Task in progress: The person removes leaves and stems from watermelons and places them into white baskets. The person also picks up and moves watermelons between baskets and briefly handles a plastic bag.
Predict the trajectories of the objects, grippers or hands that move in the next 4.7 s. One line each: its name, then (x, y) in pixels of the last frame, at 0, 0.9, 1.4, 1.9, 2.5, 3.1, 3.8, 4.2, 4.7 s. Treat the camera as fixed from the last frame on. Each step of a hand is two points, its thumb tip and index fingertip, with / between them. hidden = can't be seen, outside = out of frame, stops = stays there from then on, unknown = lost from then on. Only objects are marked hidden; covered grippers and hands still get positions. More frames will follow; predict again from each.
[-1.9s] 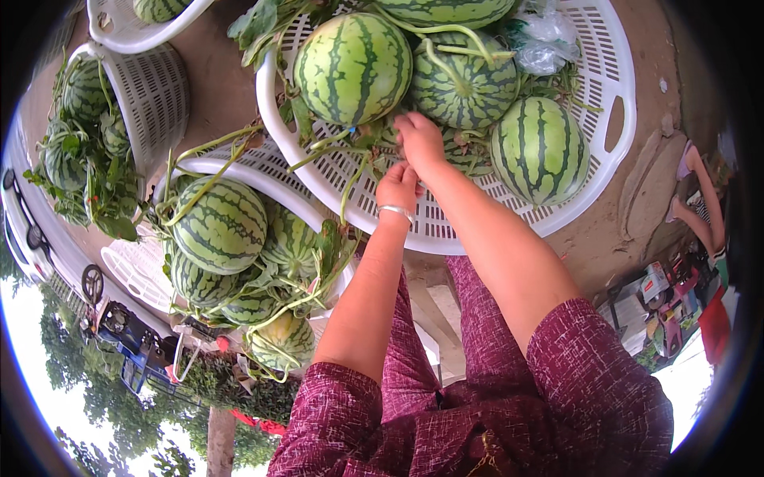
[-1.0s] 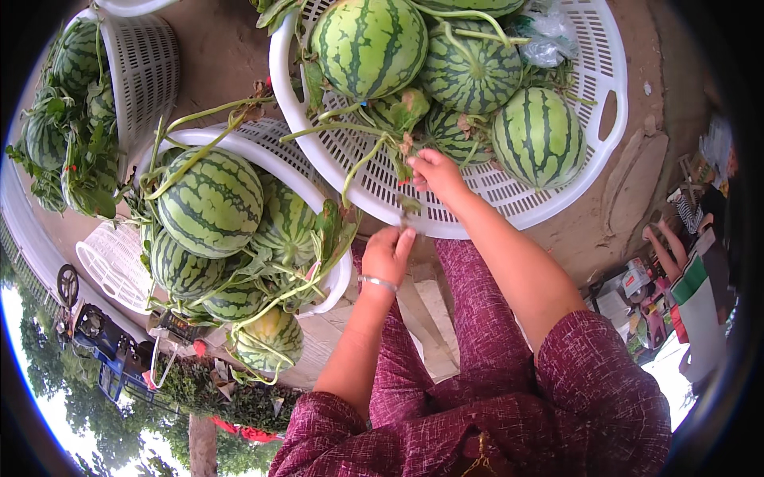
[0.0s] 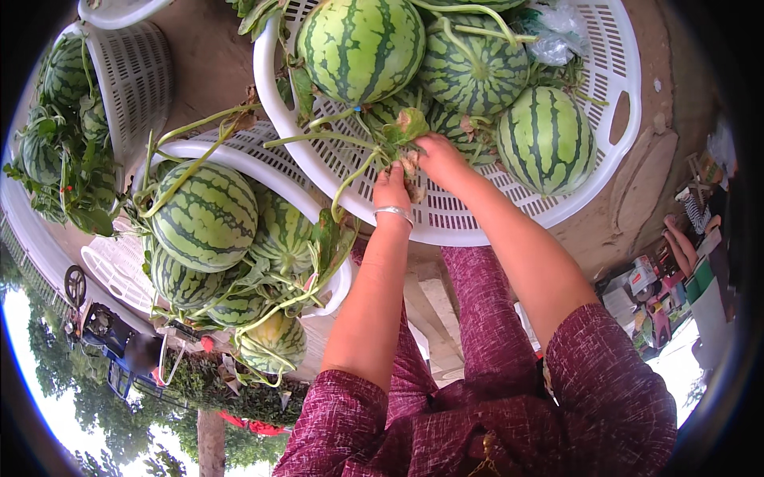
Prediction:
light green striped watermelon: (546, 141) (546, 141) (546, 141) (546, 141) (548, 141) (551, 173) (491, 335) (430, 369) (391, 379)
left hand: (396, 160)/(401, 162) (374, 166)/(378, 158) (380, 131)/(381, 119) (461, 133)/(448, 127) (480, 155)/(495, 157) (478, 171)/(502, 170) (448, 296)/(463, 273) (367, 350)/(382, 323) (327, 370)/(339, 339)
right hand: (417, 148)/(414, 142) (386, 134)/(390, 147) (393, 148)/(392, 138) (503, 216)/(496, 210) (568, 92)/(557, 93) (573, 116)/(552, 119) (551, 245)/(524, 249) (467, 286)/(445, 291) (419, 291)/(402, 296)

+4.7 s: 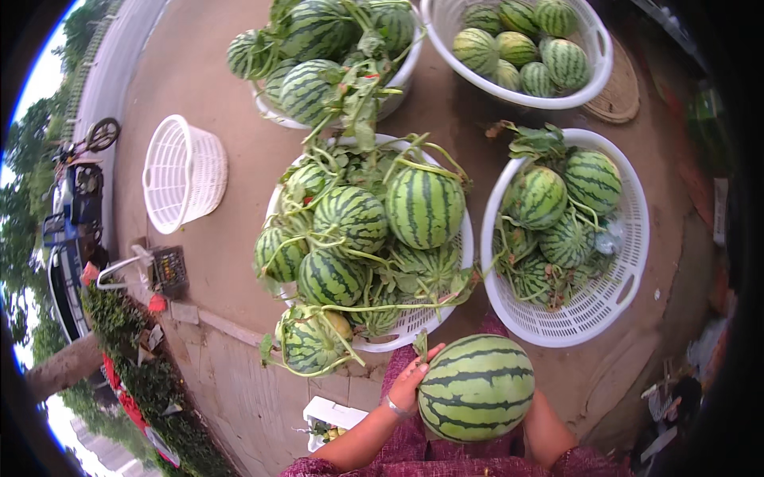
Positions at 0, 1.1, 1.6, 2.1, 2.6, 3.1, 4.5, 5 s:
light green striped watermelon: (475, 388) (420, 350) (418, 343) (421, 349) (412, 351) (403, 337) (410, 332) (410, 332)
clear plastic bag with green print: (609, 237) (609, 237) (609, 237) (609, 237) (609, 237) (609, 237) (609, 237) (613, 260)
left hand: (425, 366)/(439, 350) (382, 328)/(390, 320) (378, 320)/(385, 312) (374, 347)/(379, 340) (379, 364)/(390, 355) (391, 340)/(405, 326) (449, 381)/(447, 379) (509, 313)/(513, 309)
right hand: (494, 347)/(475, 350) (449, 340)/(437, 340) (447, 340)/(436, 339) (457, 331)/(442, 334) (432, 314)/(431, 308) (420, 309)/(422, 300) (577, 278)/(587, 268) (608, 278)/(607, 275)

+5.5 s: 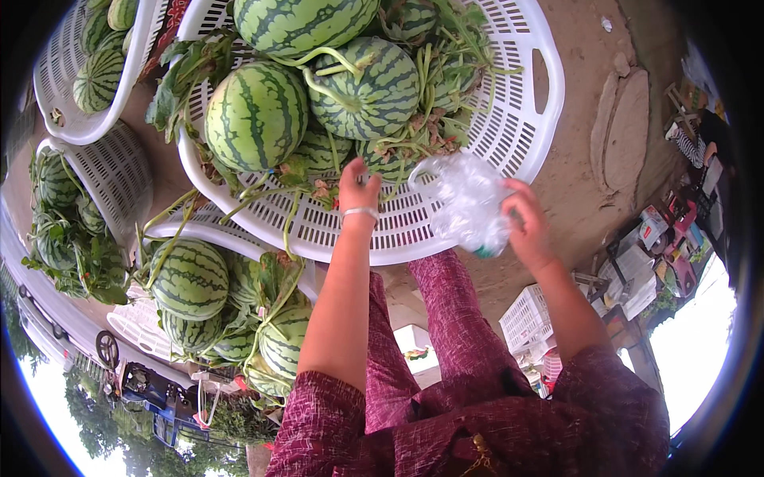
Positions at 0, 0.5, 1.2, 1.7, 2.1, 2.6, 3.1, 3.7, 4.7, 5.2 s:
clear plastic bag with green print: (466, 203) (537, 160) (525, 162) (389, 8) (450, 36) stops
bunch of loose vines and leaves: (439, 113) (439, 113) (439, 113) (439, 113) (440, 110) (491, 169) (494, 231) (476, 300) (432, 318) (205, 443)
left hand: (376, 177)/(361, 166) (447, 193)/(437, 182) (407, 264)/(399, 265) (429, 149)/(401, 130) (451, 178)/(442, 164) (454, 263)/(449, 255) (463, 277)/(454, 256) (466, 350)/(472, 333) (429, 319)/(437, 305) (188, 423)/(190, 396)
right hand: (506, 218)/(508, 213) (581, 178)/(569, 163) (553, 167)/(556, 157) (493, 45)/(488, 30) (420, 76)/(426, 80) (543, 183)/(528, 177) (554, 273)/(543, 271) (499, 283)/(483, 291) (453, 321)/(445, 298) (253, 433)/(221, 415)

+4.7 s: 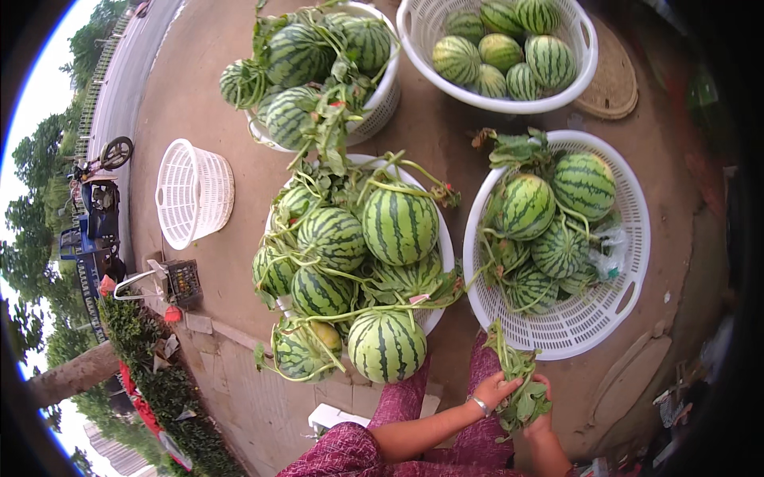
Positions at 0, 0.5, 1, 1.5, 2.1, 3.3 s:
bunch of loose vines and leaves: (517, 384) (478, 299) outside hidden hidden hidden
left hand: (520, 381)/(521, 379) (474, 285)/(482, 274) (247, 235)/(253, 224) (461, 354)/(464, 352) (491, 189)/(483, 182) (496, 157)/(487, 158)
right hand: (534, 388)/(531, 376) (458, 351)/(488, 307) outside (529, 352)/(529, 347) (554, 322)/(549, 319) (548, 288)/(540, 284)

